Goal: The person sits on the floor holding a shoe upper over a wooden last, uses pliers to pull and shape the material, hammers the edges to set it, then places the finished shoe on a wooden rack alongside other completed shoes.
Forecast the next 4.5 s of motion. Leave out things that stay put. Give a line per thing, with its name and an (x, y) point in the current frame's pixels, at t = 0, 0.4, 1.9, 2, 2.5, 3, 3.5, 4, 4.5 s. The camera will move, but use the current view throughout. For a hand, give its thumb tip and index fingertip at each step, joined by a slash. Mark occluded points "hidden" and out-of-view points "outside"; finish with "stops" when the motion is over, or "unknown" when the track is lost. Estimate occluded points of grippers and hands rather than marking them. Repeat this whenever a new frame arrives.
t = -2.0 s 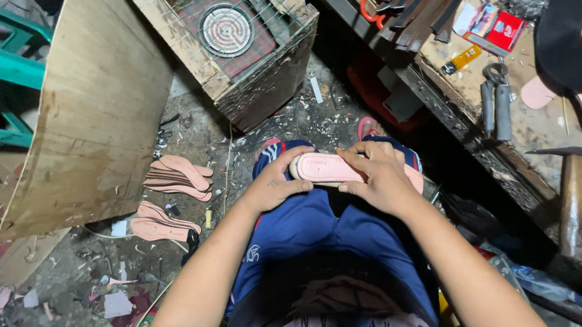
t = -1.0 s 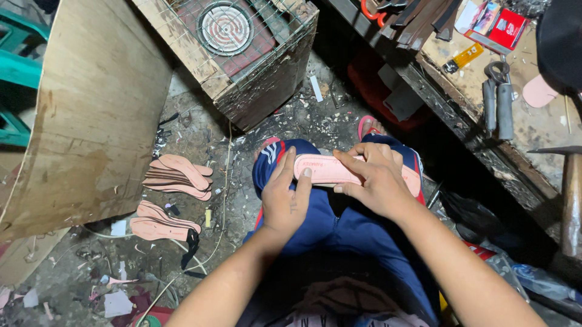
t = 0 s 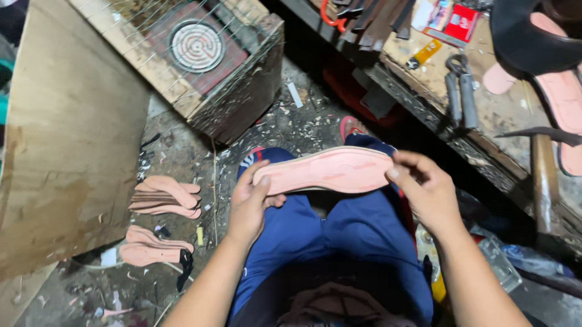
pink insole on a beige sole: (325, 172) (310, 183) (330, 174) (328, 174) (323, 181) (327, 182) stops
left hand: (267, 179)/(269, 162) (248, 190)/(253, 172) (298, 196)/(291, 160) (300, 195)/(293, 161) (297, 204)/(291, 171) (290, 204)/(287, 172) (289, 204)/(286, 172) (292, 207)/(288, 173) (293, 207)/(290, 173)
right hand: (387, 171)/(392, 153) (377, 192)/(377, 184) (329, 188)/(322, 157) (329, 188)/(321, 158) (321, 196)/(315, 163) (493, 85)/(495, 80) (485, 55)/(488, 43) (473, 48)/(477, 50) (484, 39)/(485, 40)

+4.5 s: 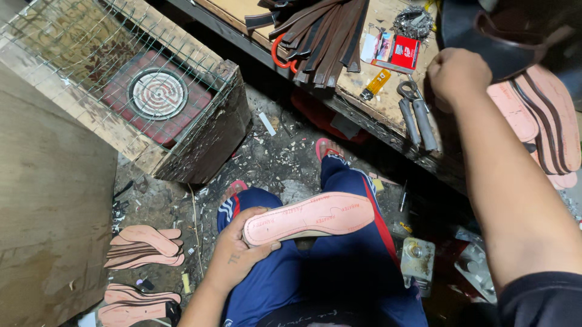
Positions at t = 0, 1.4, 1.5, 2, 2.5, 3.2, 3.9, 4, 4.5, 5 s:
gray-handled pincer pliers: (416, 114) (416, 114) (416, 114) (416, 114) (416, 114) (416, 114) (413, 111) (419, 108) (469, 114) (466, 122)
right hand: (431, 61)/(432, 61) (425, 66)/(437, 67) (441, 49)/(446, 53) (478, 96)/(477, 93) (434, 140)/(437, 131) (399, 161)/(401, 153) (408, 148)/(418, 125) (425, 126)/(431, 111) (474, 130)/(479, 116) (430, 100)/(430, 95)

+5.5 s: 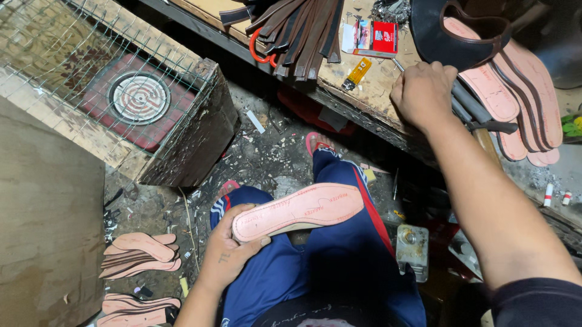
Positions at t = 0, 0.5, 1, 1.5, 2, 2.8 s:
pink insole on a beige sole: (298, 210) (299, 207) (309, 213) (310, 214) (309, 214) (314, 211)
left hand: (266, 243)/(255, 209) (273, 237)/(261, 202) (276, 244)/(265, 208) (277, 243)/(264, 207) (274, 242)/(264, 207) (277, 242)/(269, 209)
right hand: (396, 78)/(405, 82) (316, 168)/(314, 162) (258, 233)/(256, 229) (258, 233)/(256, 229) (250, 238)/(250, 230) (257, 231)/(253, 227)

